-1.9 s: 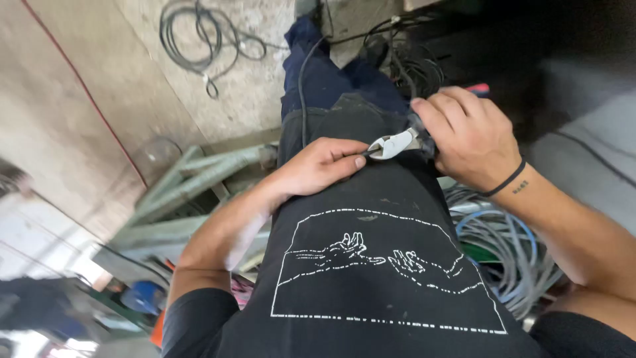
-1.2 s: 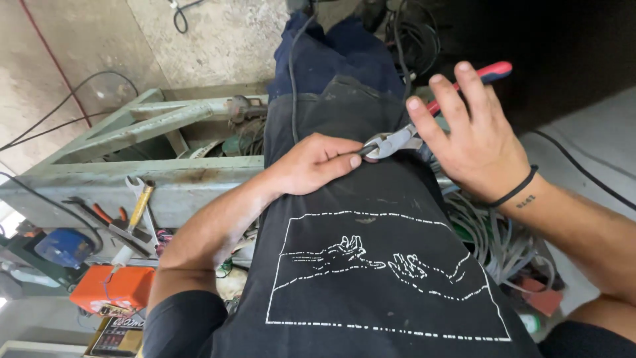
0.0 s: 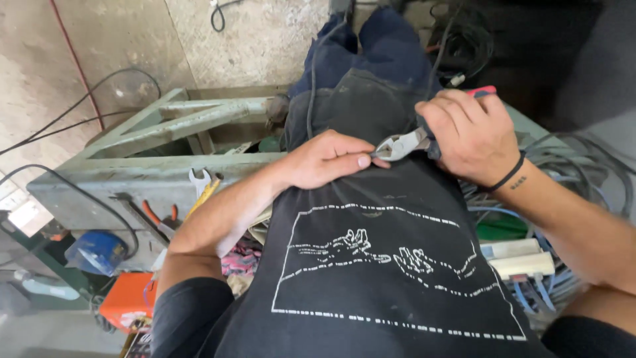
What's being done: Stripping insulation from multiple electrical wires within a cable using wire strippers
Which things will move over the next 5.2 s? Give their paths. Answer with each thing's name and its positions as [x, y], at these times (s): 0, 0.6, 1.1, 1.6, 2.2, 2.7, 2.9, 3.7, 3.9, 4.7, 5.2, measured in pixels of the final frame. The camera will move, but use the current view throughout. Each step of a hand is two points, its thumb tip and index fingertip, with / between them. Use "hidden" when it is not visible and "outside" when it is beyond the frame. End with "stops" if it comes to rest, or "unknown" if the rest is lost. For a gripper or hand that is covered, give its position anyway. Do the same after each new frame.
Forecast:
red and black handled cutting pliers: [427, 138] [424, 130] [428, 133] [432, 141] [480, 137] [435, 148] [430, 146] [425, 146] [425, 146] [429, 138] [423, 131]
black cable with coloured inner wires: [378, 154] [380, 150] [377, 150] [377, 156] [379, 163] [378, 170] [375, 167] [372, 157] [375, 159] [372, 147] [374, 145]
left hand: [365, 162]/[379, 167] [367, 160]/[382, 164] [366, 161]/[379, 164] [369, 166]/[380, 168] [365, 174]/[380, 169] [366, 177]/[356, 174] [367, 173]/[357, 169] [369, 162]/[357, 156] [372, 164]/[360, 155] [368, 155]/[361, 145] [366, 155]/[375, 148]
right hand: [433, 134]/[419, 97] [416, 121]/[419, 109] [427, 121]/[425, 100] [439, 131]/[434, 112] [468, 156]/[452, 129] [447, 138]/[419, 103] [435, 131]/[414, 96] [438, 161]/[418, 111] [443, 156]/[417, 104] [432, 136]/[430, 115] [417, 130]/[424, 115]

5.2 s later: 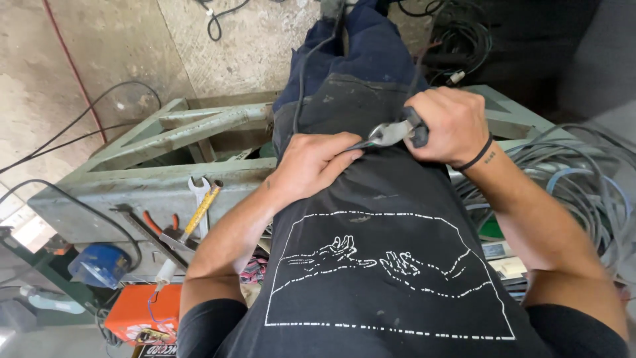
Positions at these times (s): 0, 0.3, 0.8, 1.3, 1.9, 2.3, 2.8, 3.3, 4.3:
red and black handled cutting pliers: [411, 128] [549, 81] [430, 133] [413, 122] [411, 126] [413, 127] [413, 128] [411, 132] [420, 115]
black cable with coloured inner wires: [362, 145] [360, 162] [365, 137] [356, 143] [358, 142] [357, 146] [354, 144] [361, 149] [354, 141]
left hand: [355, 156]/[363, 148] [349, 166]/[350, 156] [351, 155]/[365, 142] [352, 157]/[368, 156] [354, 156]/[369, 153] [354, 159]/[369, 157] [352, 158]/[369, 158] [358, 163]/[370, 165] [350, 152]/[360, 148]
right hand: [406, 127]/[412, 112] [537, 112]/[508, 66] [451, 135]/[428, 87] [429, 104]/[407, 70] [428, 119]/[394, 79] [423, 116]/[392, 81] [424, 114]/[392, 83] [417, 112]/[389, 91] [414, 104]/[420, 87]

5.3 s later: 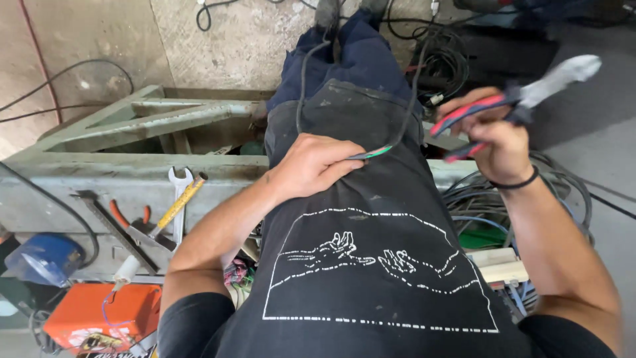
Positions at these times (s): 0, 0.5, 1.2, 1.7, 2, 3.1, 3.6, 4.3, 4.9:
red and black handled cutting pliers: [515, 104] [422, 137] [420, 140] [421, 143] [424, 138] [445, 122] [421, 144] [413, 137] [410, 139]
black cable with coloured inner wires: [372, 153] [364, 153] [361, 153] [361, 155] [364, 154] [380, 166] [361, 157] [361, 153] [361, 159]
left hand: [355, 164]/[361, 157] [358, 162]/[363, 159] [360, 161]/[365, 159] [365, 162]/[363, 166] [366, 162]/[366, 163] [362, 175]/[369, 164] [354, 169]/[364, 158] [359, 167]/[362, 172] [357, 175]/[366, 175]
right hand: [481, 134]/[461, 110] [439, 127]/[413, 89] [432, 124]/[407, 94] [430, 132]/[403, 99] [433, 127]/[420, 102] [460, 160]/[431, 116] [440, 145]/[421, 99] [425, 135]/[394, 103] [418, 133]/[392, 100]

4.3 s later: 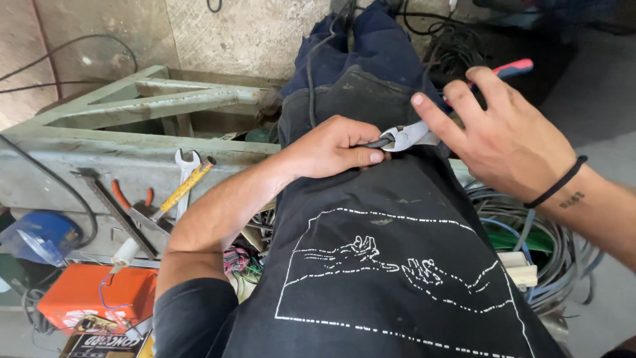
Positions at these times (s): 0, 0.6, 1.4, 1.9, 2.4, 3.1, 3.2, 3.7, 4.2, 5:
red and black handled cutting pliers: [438, 129] [435, 131] [443, 140] [456, 130] [448, 134] [440, 138] [460, 113] hidden hidden hidden
black cable with coloured inner wires: [380, 143] [379, 149] [382, 150] [395, 147] [385, 149] [378, 147] [392, 144] [370, 149] [361, 141] [371, 148]
left hand: [376, 157]/[379, 162] [374, 165]/[383, 166] [380, 162]/[382, 162] [379, 157]/[384, 153] [375, 157]/[381, 153] [375, 155]/[382, 152] [374, 158]/[380, 155] [358, 160]/[363, 146] [355, 154]/[356, 140] [377, 154]/[369, 143]
right hand: [451, 128]/[421, 91] [444, 125]/[420, 88] [460, 135]/[451, 112] [467, 145]/[463, 117] [463, 125]/[444, 83] [455, 122]/[449, 103] [475, 127]/[462, 96] unknown

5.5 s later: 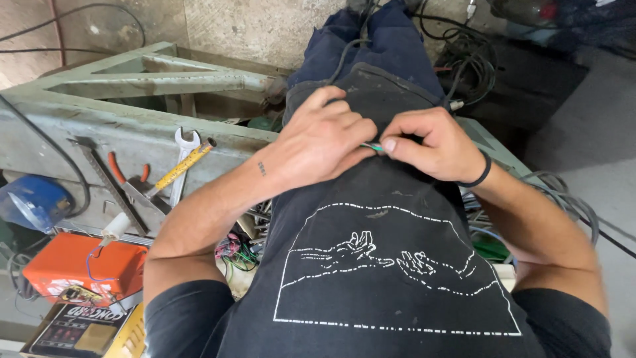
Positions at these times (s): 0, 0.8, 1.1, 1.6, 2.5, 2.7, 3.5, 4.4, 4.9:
black cable with coloured inner wires: [375, 147] [376, 169] [368, 160] [384, 146] [385, 140] [381, 153] [379, 156] [398, 96] [395, 95]
left hand: [373, 152]/[366, 139] [371, 161]/[373, 173] [372, 152]/[367, 163] [381, 153]/[382, 143] [378, 156]/[384, 145] [376, 163]/[383, 155] [369, 162]/[369, 168] [390, 119]/[387, 122] [386, 109]/[377, 111]
right hand: [386, 147]/[393, 156] [384, 162]/[388, 152] [383, 156]/[383, 156] [385, 151]/[391, 147] [399, 134]/[400, 132] [388, 147]/[391, 130] [386, 154]/[395, 140] [395, 119]/[391, 118] [393, 109]/[386, 113]

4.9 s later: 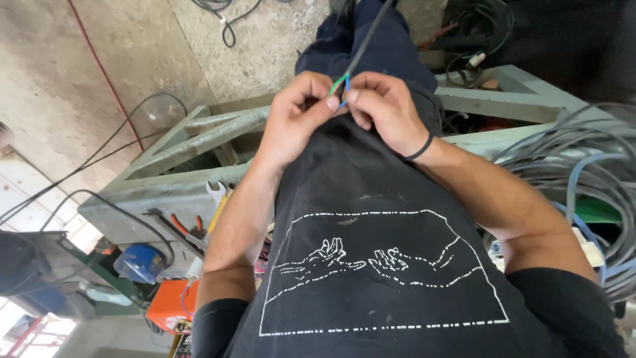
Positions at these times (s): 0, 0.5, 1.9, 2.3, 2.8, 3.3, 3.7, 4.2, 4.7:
black cable with coloured inner wires: [343, 85] [336, 66] [433, 208] [426, 170] [445, 177] [435, 198] [446, 237] [446, 242] [438, 185]
left hand: [336, 103]/[330, 107] [332, 81]/[328, 34] [421, 222]/[406, 190] [415, 166]/[444, 154] [429, 201]/[436, 177] [436, 206]/[417, 192] [455, 246]/[419, 227] [449, 244]/[413, 229] [405, 196]/[421, 189]
right hand: [349, 98]/[346, 104] [370, 87]/[342, 84] [436, 224]/[446, 215] [430, 183]/[429, 171] [452, 179]/[451, 168] [435, 196]/[458, 201] [437, 232]/[472, 231] [439, 247]/[470, 239] [447, 206]/[449, 189]

